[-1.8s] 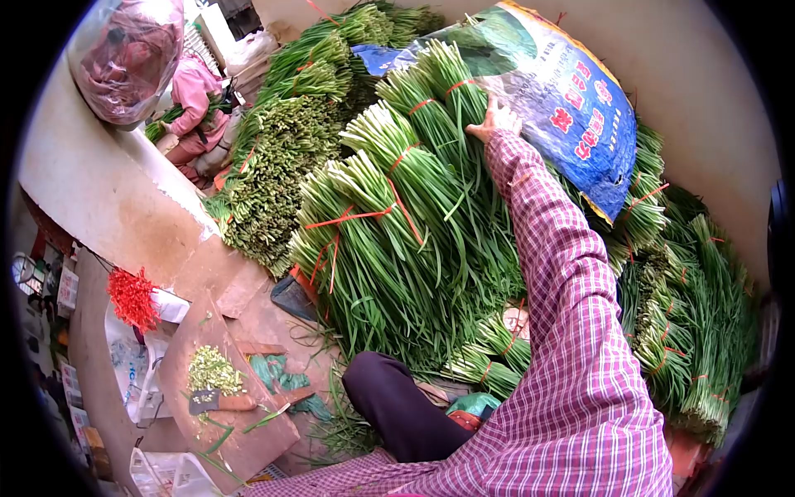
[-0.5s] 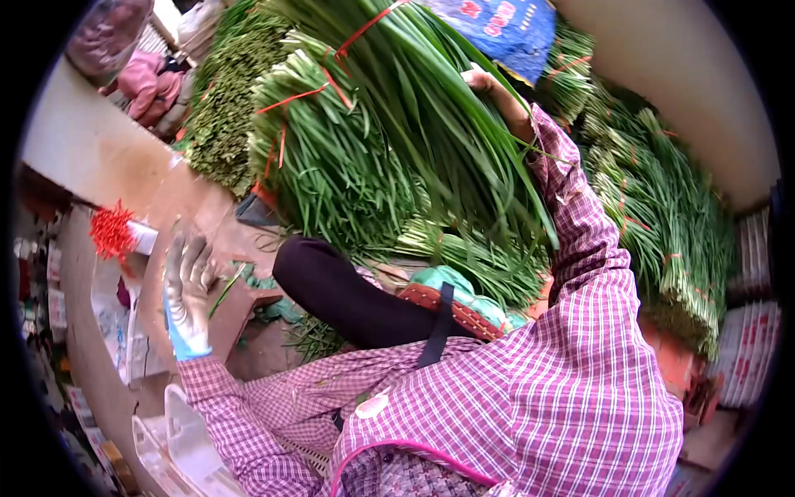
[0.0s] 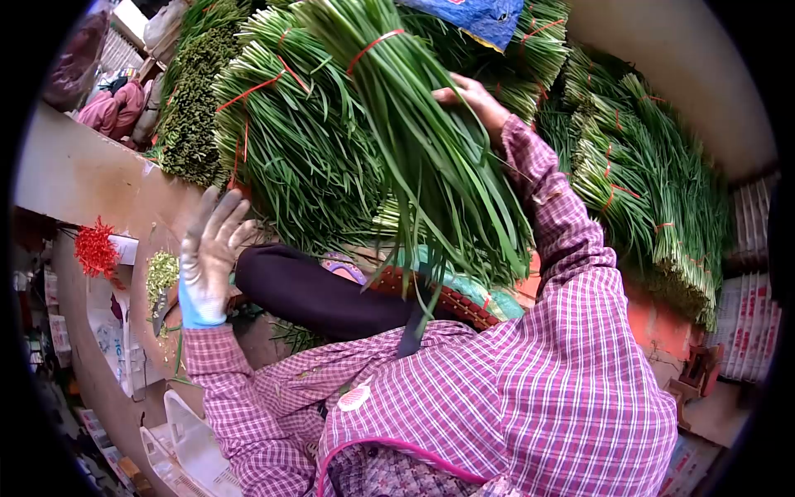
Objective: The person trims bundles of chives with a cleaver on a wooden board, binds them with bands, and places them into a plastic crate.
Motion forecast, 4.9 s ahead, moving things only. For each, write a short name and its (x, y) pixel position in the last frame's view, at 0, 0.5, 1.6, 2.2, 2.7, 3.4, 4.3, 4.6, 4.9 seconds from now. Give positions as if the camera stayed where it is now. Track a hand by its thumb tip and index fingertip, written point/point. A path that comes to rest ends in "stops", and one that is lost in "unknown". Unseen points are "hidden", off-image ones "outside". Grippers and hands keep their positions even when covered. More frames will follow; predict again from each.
chive bundle tied with a red band: (416, 124) (488, 167) hidden hidden hidden hidden hidden hidden hidden
chive bundle tied with a long-tailed red band: (313, 81) (313, 81) (303, 64) (355, 68) (294, 159) (140, 411) (189, 395) (189, 392) (192, 400)
left hand: (184, 231)/(214, 192) (162, 305)/(173, 284) (184, 306)/(193, 289) (169, 305)/(177, 280) (137, 251)/(169, 197) (99, 416)/(89, 394) (187, 381)/(149, 365) (188, 361)/(145, 346) (188, 351)/(147, 345)
right hand: (437, 92)/(424, 79) (499, 168)/(497, 139) (286, 63)/(301, 22) (347, 25)/(341, 23) (310, 125)/(295, 126) (90, 350)/(82, 333) (185, 294)/(174, 280) (180, 299)/(174, 279) (182, 333)/(182, 311)

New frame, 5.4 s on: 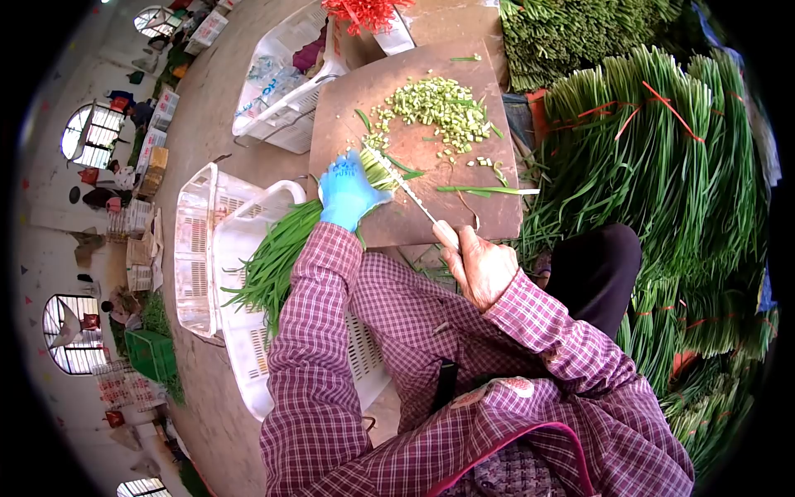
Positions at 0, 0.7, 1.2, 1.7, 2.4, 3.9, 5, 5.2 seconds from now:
chive bundle tied with a long-tailed red band: (311, 224) (314, 220) (317, 220) (320, 219) (314, 245) (267, 298) (300, 290) (300, 287)
cleaver with a wooden handle: (410, 195) (407, 186) (384, 162) (386, 169) (371, 133) (420, 142) stops
left hand: (387, 196)/(353, 160) (387, 193)/(360, 165) (389, 195)/(362, 166) (391, 193)/(362, 165) (378, 218)/(322, 175) (253, 315)/(268, 258) (246, 323)/(264, 258) (249, 315)/(260, 261)
right hand: (445, 252)/(457, 238) (434, 236)/(454, 227) (405, 196)/(423, 189) (407, 200)/(423, 194) (386, 180)/(376, 132) (402, 357)/(366, 340) (442, 307)/(444, 288) (413, 342)/(429, 329)

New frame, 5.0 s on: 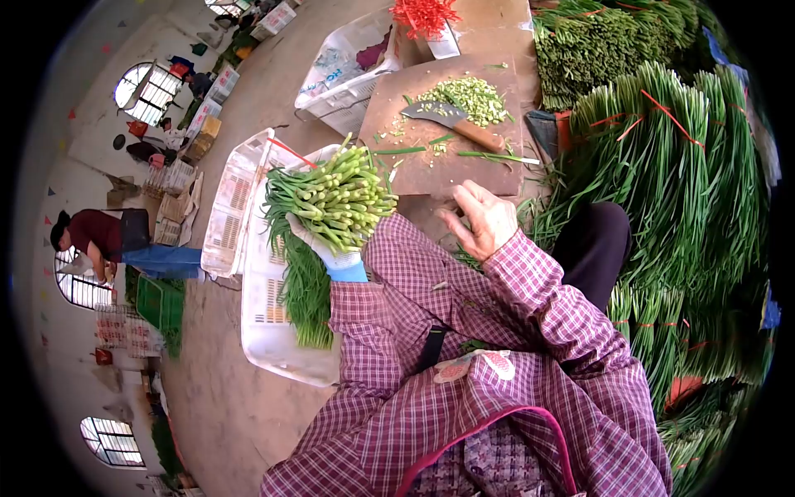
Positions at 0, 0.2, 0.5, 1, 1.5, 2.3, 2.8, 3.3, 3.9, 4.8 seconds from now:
chive bundle tied with a long-tailed red band: (333, 199) (333, 199) (335, 198) (329, 201) (325, 205) (353, 179) (324, 208) (320, 209) (297, 203) (325, 213)
left hand: (281, 215)/(313, 167) (284, 215)/(309, 168) (287, 209)/(315, 166) (283, 220)/(309, 177) (285, 224)/(311, 178) (370, 193)/(384, 168) (294, 219)/(319, 184) (291, 221)/(323, 182) (310, 235)/(320, 218) (335, 284)/(325, 261)
right hand: (444, 220)/(447, 203) (413, 225)/(428, 214) (411, 228)/(421, 211) (448, 207)/(444, 191) (394, 225)/(400, 212) (487, 223)/(481, 203) (484, 244)/(488, 254) (427, 243)/(430, 232) (443, 253)/(457, 249) (422, 100)/(431, 96)

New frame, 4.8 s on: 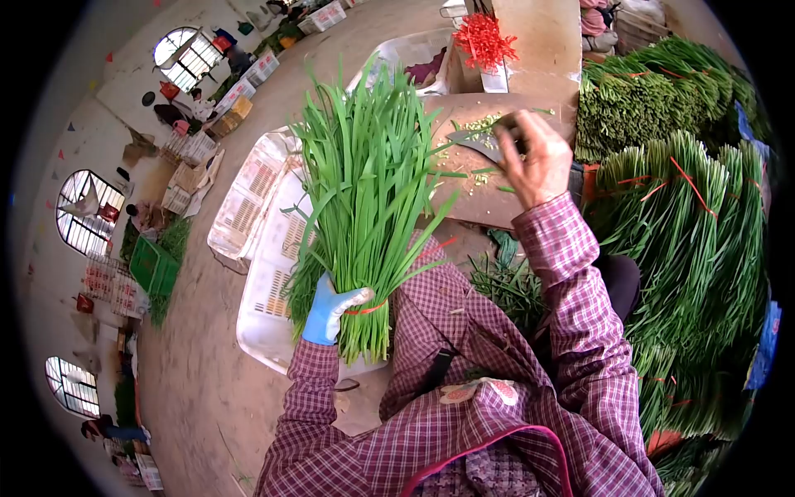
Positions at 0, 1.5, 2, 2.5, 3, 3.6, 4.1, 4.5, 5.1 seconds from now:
chive bundle tied with a long-tailed red band: (366, 217) (394, 233) (361, 235) (422, 229) (398, 265) (399, 266) (395, 254) (401, 267) (405, 269)
left hand: (363, 289)/(355, 264) (399, 301)/(376, 283) (380, 291)/(361, 268) (414, 295)/(386, 255) (360, 286)/(367, 275) (369, 296)/(368, 282) (384, 299)/(380, 280) (375, 301)/(373, 284) (399, 291)/(392, 275)
right hand: (498, 133)/(506, 131) (421, 202)/(429, 203) (525, 190)/(512, 201) (428, 235)/(425, 225) (422, 277)/(421, 265) (431, 287)/(428, 277) (417, 282)/(418, 267) (429, 264)/(435, 254) (441, 244)/(442, 232)

